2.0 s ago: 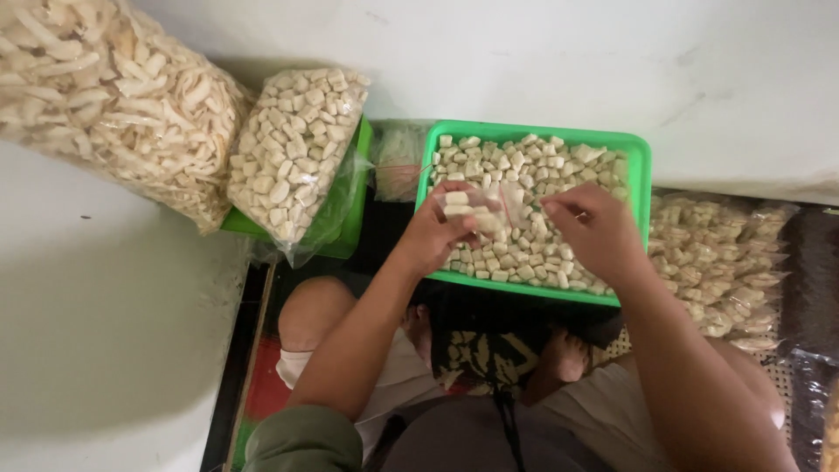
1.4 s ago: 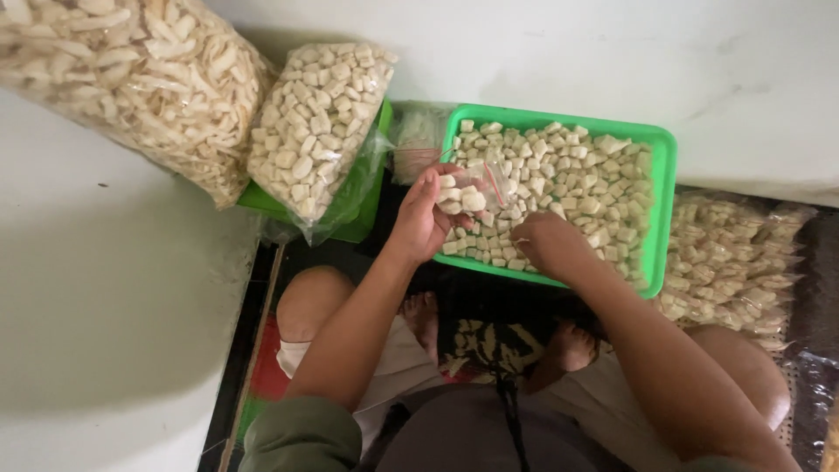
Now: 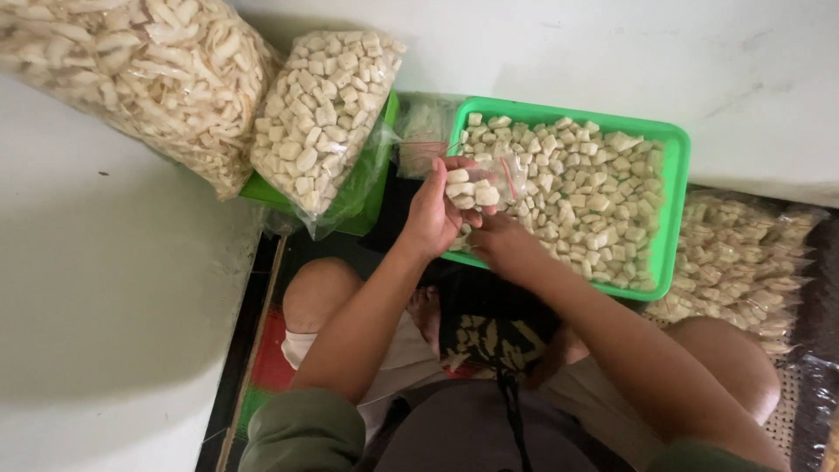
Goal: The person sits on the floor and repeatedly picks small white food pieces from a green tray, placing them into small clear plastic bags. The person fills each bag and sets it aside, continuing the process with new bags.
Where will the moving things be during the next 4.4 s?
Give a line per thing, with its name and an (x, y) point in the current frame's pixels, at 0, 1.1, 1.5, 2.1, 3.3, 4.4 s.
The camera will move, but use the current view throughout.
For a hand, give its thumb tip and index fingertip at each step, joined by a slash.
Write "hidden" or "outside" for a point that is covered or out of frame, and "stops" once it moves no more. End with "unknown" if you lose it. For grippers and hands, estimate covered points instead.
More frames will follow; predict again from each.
small clear zip bag of white pieces: (482, 185) (497, 189) (523, 205) (539, 223) (536, 232) (537, 223)
small white food piece: hidden (560, 192) (577, 199) (563, 213) hidden hidden
left hand: (431, 161)/(469, 166) (446, 161)/(483, 169) (483, 169)/(513, 182) (512, 185)/(535, 202) (521, 197)/(551, 212) (512, 192)/(546, 196)
right hand: (479, 254)/(476, 246) (563, 199)/(566, 187) (582, 211)/(582, 196) (570, 229)/(571, 215) (552, 227)/(562, 227) (573, 232)/(561, 221)

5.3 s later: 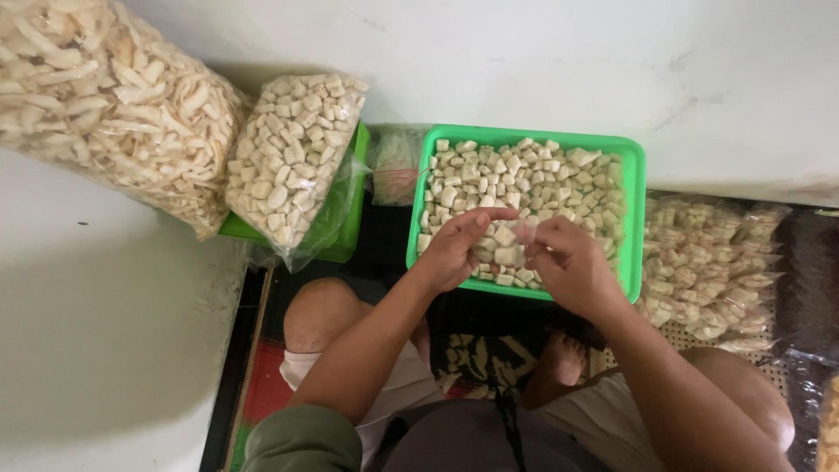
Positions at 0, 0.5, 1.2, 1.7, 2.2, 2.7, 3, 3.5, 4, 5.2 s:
small clear zip bag of white pieces: (506, 241) (509, 244) (510, 255) (510, 252) (505, 247) (456, 220) (445, 217) (445, 212) (443, 211) (495, 229)
small white food piece: hidden hidden hidden hidden hidden hidden hidden hidden (497, 207) (533, 222)
left hand: (481, 214)/(514, 217) (493, 237)/(520, 223) (501, 278)/(526, 234) (502, 277)/(524, 233) (500, 270)/(520, 230) (455, 245)/(461, 203) (455, 242)/(454, 196) (456, 237)/(454, 189) (454, 236)/(453, 190) (496, 260)/(502, 208)
right hand: (531, 248)/(520, 237) (541, 246)/(522, 232) (543, 252)/(517, 254) (541, 251)/(524, 252) (545, 244)/(529, 239) (530, 239)/(524, 234) (505, 244)/(508, 233) (503, 219)/(505, 210) (500, 216)/(495, 197) (542, 227)/(542, 219)

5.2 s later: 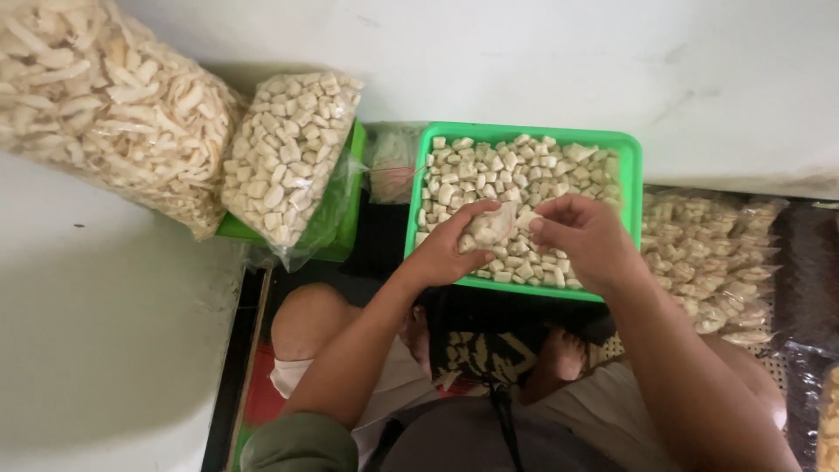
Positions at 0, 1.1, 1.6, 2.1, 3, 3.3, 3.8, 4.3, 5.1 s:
small clear zip bag of white pieces: (490, 227) (504, 244) (494, 249) (491, 256) (500, 226) (500, 228) (496, 222) (496, 230) (494, 236)
left hand: (492, 257)/(497, 205) (502, 261)/(513, 215) (507, 270)/(518, 225) (501, 279)/(513, 236) (492, 229)/(502, 213) (489, 228)/(501, 212) (485, 223)/(493, 201) (495, 234)/(496, 217) (494, 248)/(503, 209)
right hand: (537, 223)/(536, 215) (526, 245)/(522, 241) (515, 253)/(511, 244) (512, 261)/(507, 251) (530, 225)/(532, 215) (528, 225)/(533, 220) (536, 223)/(528, 207) (522, 232)/(526, 217) (519, 239)/(524, 237)

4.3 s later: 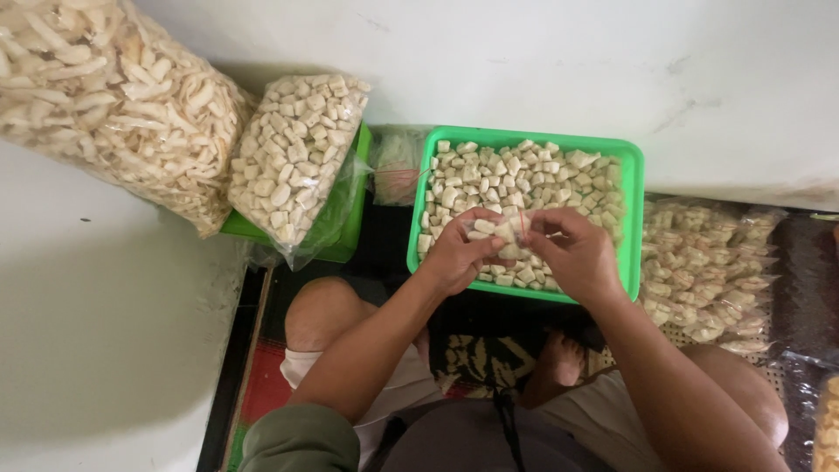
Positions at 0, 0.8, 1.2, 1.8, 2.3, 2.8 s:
small clear zip bag of white pieces: (499, 233) (498, 239) (501, 241) (499, 248) (500, 257) (499, 256)
left hand: (498, 238)/(499, 221) (497, 251)/(507, 212) (502, 258)/(501, 231) (494, 261)/(495, 236) (492, 270)/(503, 218) (490, 257)/(500, 217)
right hand: (526, 236)/(529, 221) (523, 243)/(528, 240) (527, 239)/(536, 229) (522, 250)/(519, 235) (524, 259)/(519, 251) (517, 257)/(517, 248)

